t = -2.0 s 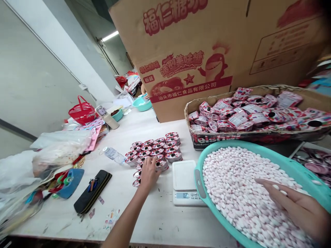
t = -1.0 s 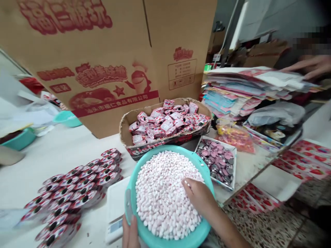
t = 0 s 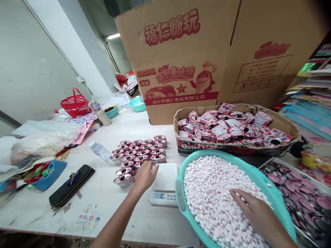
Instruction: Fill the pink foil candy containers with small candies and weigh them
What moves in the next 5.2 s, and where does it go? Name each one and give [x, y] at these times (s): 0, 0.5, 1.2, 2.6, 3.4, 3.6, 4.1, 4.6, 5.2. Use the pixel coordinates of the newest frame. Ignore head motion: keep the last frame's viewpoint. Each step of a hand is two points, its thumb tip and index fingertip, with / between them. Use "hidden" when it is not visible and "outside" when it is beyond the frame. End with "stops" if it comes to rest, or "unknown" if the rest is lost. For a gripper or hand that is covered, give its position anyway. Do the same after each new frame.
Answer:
white digital scale: [164, 184] [167, 186] [168, 206] hidden [170, 203] stops
pink foil candy container: hidden hidden hidden [217, 117] [213, 188] [221, 194] stops
handful of small pale pink candies: hidden hidden hidden hidden [249, 187] [248, 185] hidden hidden [234, 183]
left hand: [158, 166]/[156, 166] [172, 168]/[169, 163] [153, 190]/[156, 186] [221, 120]/[214, 116] [216, 197]/[212, 181] [216, 203]/[221, 187] [223, 206]/[226, 187] [224, 207]/[227, 189] [225, 206]/[228, 189]
right hand: [232, 194]/[228, 193] [233, 195]/[232, 195] [232, 195]/[231, 194] [217, 196]/[220, 182] [243, 170]/[244, 175] [243, 168]/[247, 172] unknown

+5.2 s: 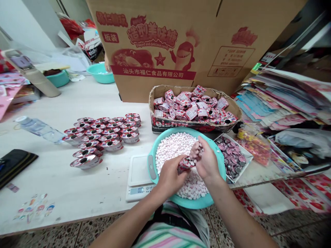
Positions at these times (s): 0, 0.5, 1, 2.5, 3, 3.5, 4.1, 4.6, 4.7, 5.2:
pink foil candy container: [186, 165] [186, 164] [186, 163] [139, 168] stops
handful of small pale pink candies: hidden hidden hidden hidden hidden hidden [182, 160] [172, 154] [162, 151] [140, 154]
left hand: [187, 172]/[191, 158] [187, 172]/[192, 159] [189, 171]/[191, 156] [122, 181]/[116, 173] [112, 189]/[114, 181] [111, 189]/[115, 180] [109, 194]/[113, 185] [112, 195]/[116, 187] stops
right hand: [199, 136]/[198, 149] [199, 136]/[198, 149] [198, 137]/[195, 154] [214, 167]/[207, 173] [209, 165]/[203, 172] [166, 174]/[169, 168] [180, 152]/[181, 160] [168, 146]/[171, 148] [159, 142]/[161, 146] [140, 141]/[140, 150]

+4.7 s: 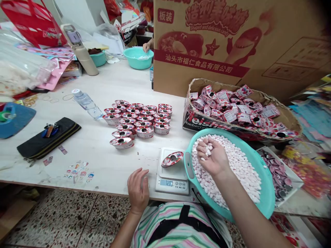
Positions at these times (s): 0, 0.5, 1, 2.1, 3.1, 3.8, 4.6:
handful of small pale pink candies: [208, 149] [182, 147] [179, 150] hidden hidden hidden hidden
right hand: [205, 139]/[208, 144] [183, 133]/[183, 143] [182, 131]/[184, 146] [213, 137]/[219, 151] [182, 133]/[185, 146] [213, 137]/[218, 150] [179, 135]/[178, 148]

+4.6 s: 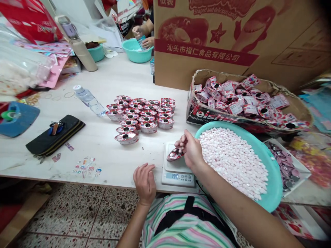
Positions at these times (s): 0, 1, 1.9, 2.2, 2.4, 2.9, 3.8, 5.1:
left hand: [150, 173]/[155, 167] [151, 173]/[155, 165] [173, 160]/[176, 154] [171, 162]/[175, 154] [172, 161]/[176, 152] [178, 158]/[182, 150] [154, 172]/[157, 164] [154, 173]/[158, 166]
right hand: [184, 129]/[183, 141] [268, 148]/[256, 159] [222, 161]/[218, 162] [223, 162]/[218, 163] [217, 163]/[215, 162] [210, 164]/[208, 164] [209, 153]/[204, 154] [206, 159]/[204, 164]

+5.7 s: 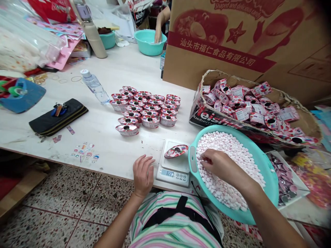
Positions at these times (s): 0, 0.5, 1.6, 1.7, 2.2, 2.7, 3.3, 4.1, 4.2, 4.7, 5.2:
left hand: [151, 167]/[155, 161] [151, 167]/[155, 161] [151, 167]/[155, 161] [151, 167]/[155, 161] [151, 167]/[155, 161] [151, 168]/[155, 162] [151, 167]/[155, 162] [151, 167]/[156, 161] [151, 166]/[156, 161] [151, 167]/[156, 161] [166, 161]/[165, 149]
right hand: [204, 161]/[204, 165] [203, 163]/[199, 163] [205, 165]/[202, 167] [205, 165]/[202, 166] [198, 157]/[195, 158] [182, 152]/[179, 155] [182, 150]/[178, 151] [202, 168]/[200, 169] [202, 167]/[200, 169] [192, 151]/[190, 152] [214, 158]/[210, 156]

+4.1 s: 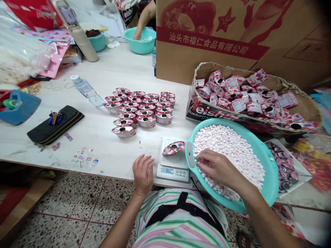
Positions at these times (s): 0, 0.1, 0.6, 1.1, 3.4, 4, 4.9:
pink foil candy container: hidden hidden hidden hidden [280, 83] [200, 139] [216, 149]
left hand: [149, 166]/[154, 160] [150, 166]/[154, 160] [149, 166]/[154, 160] [163, 159]/[161, 147] [277, 91]/[271, 85] [210, 141]/[193, 127] [225, 154]/[212, 141]
right hand: [199, 163]/[197, 164] [199, 162]/[197, 164] [187, 148]/[185, 148] [209, 153]/[206, 151] unknown

